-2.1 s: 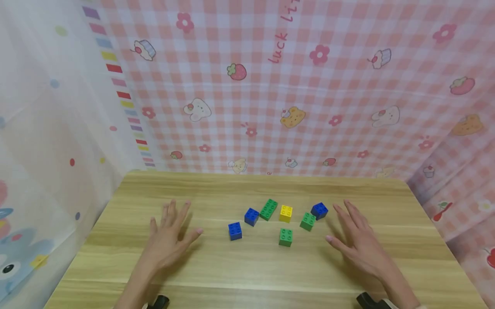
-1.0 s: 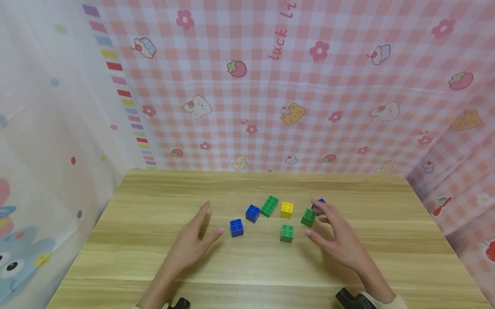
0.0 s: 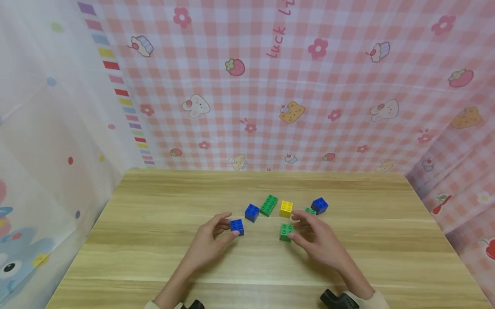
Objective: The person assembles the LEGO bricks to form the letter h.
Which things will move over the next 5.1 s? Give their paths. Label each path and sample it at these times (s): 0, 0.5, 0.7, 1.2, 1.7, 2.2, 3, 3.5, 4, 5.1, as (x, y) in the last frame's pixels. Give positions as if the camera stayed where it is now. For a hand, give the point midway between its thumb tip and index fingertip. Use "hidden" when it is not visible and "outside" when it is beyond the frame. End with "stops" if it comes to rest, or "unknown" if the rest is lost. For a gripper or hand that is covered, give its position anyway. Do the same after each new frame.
blue square brick: (237, 227) (237, 227) (237, 227) (243, 230) (248, 232) (253, 234) (261, 234) (264, 236) (265, 239) (267, 246)
green square brick: (285, 233) (286, 231) (286, 230) (286, 230) (287, 228) (287, 226) (281, 224) (276, 225) (272, 228) (269, 233)
left hand: (235, 219) (238, 223) (239, 224) (244, 227) (249, 229) (254, 231) (261, 232) (265, 233) stops
right hand: (287, 219) (281, 225) (280, 227) (279, 227) (281, 225) (281, 221) (275, 219) (270, 221) (267, 225) (263, 227)

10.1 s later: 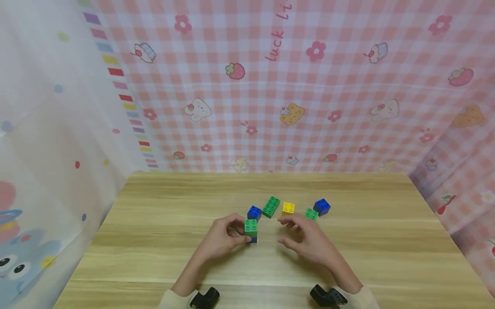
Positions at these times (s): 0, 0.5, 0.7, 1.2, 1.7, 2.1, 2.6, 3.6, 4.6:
blue square brick: (252, 239) (244, 234) (241, 231) (233, 227) (226, 222) (222, 220) stops
green square brick: (251, 227) (242, 222) (238, 220) (230, 216) (222, 211) (219, 209) (219, 208) hidden (218, 209)
left hand: (248, 229) (239, 224) (236, 222) (229, 218) (221, 213) (218, 211) (219, 208) (244, 208) (255, 209)
right hand: (276, 226) (285, 217) (292, 212) (305, 205) (311, 204) (307, 209) (304, 213) (302, 217) (299, 219)

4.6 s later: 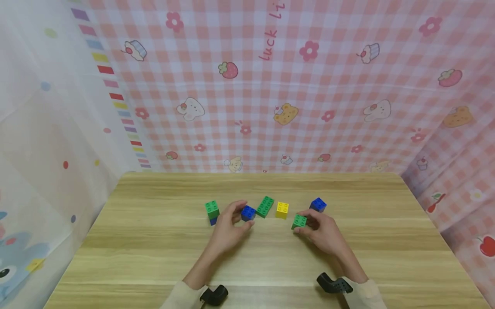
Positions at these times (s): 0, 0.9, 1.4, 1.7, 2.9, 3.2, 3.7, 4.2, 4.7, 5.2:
blue square brick: (248, 214) (250, 217) (250, 221) (251, 223) (261, 231) (264, 232) (268, 234) (270, 236) (270, 240) (271, 242)
green square brick: (299, 222) (299, 222) (298, 222) (297, 222) (292, 222) (290, 223) (284, 225) (280, 226) (275, 231) (273, 234)
left hand: (249, 209) (251, 214) (251, 219) (252, 220) (262, 228) (264, 230) (268, 232) (271, 233) stops
right hand: (293, 219) (292, 219) (291, 219) (291, 218) (286, 218) (284, 219) (277, 222) (274, 224) (269, 227) (267, 230)

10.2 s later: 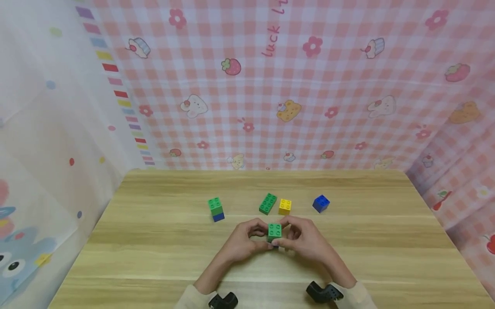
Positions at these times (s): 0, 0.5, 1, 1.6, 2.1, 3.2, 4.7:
blue square brick: (218, 217) (218, 217) (218, 217) (218, 217) (218, 217) (219, 216) (237, 225)
green square brick: (215, 206) (215, 206) (215, 206) (215, 206) (215, 206) (215, 206) (233, 214)
left hand: (271, 235) (270, 235) (266, 232) (244, 217) (223, 202) (218, 205) (235, 217)
right hand: (271, 232) (278, 225) (277, 221) (277, 209) (276, 199) (267, 198) (265, 204)

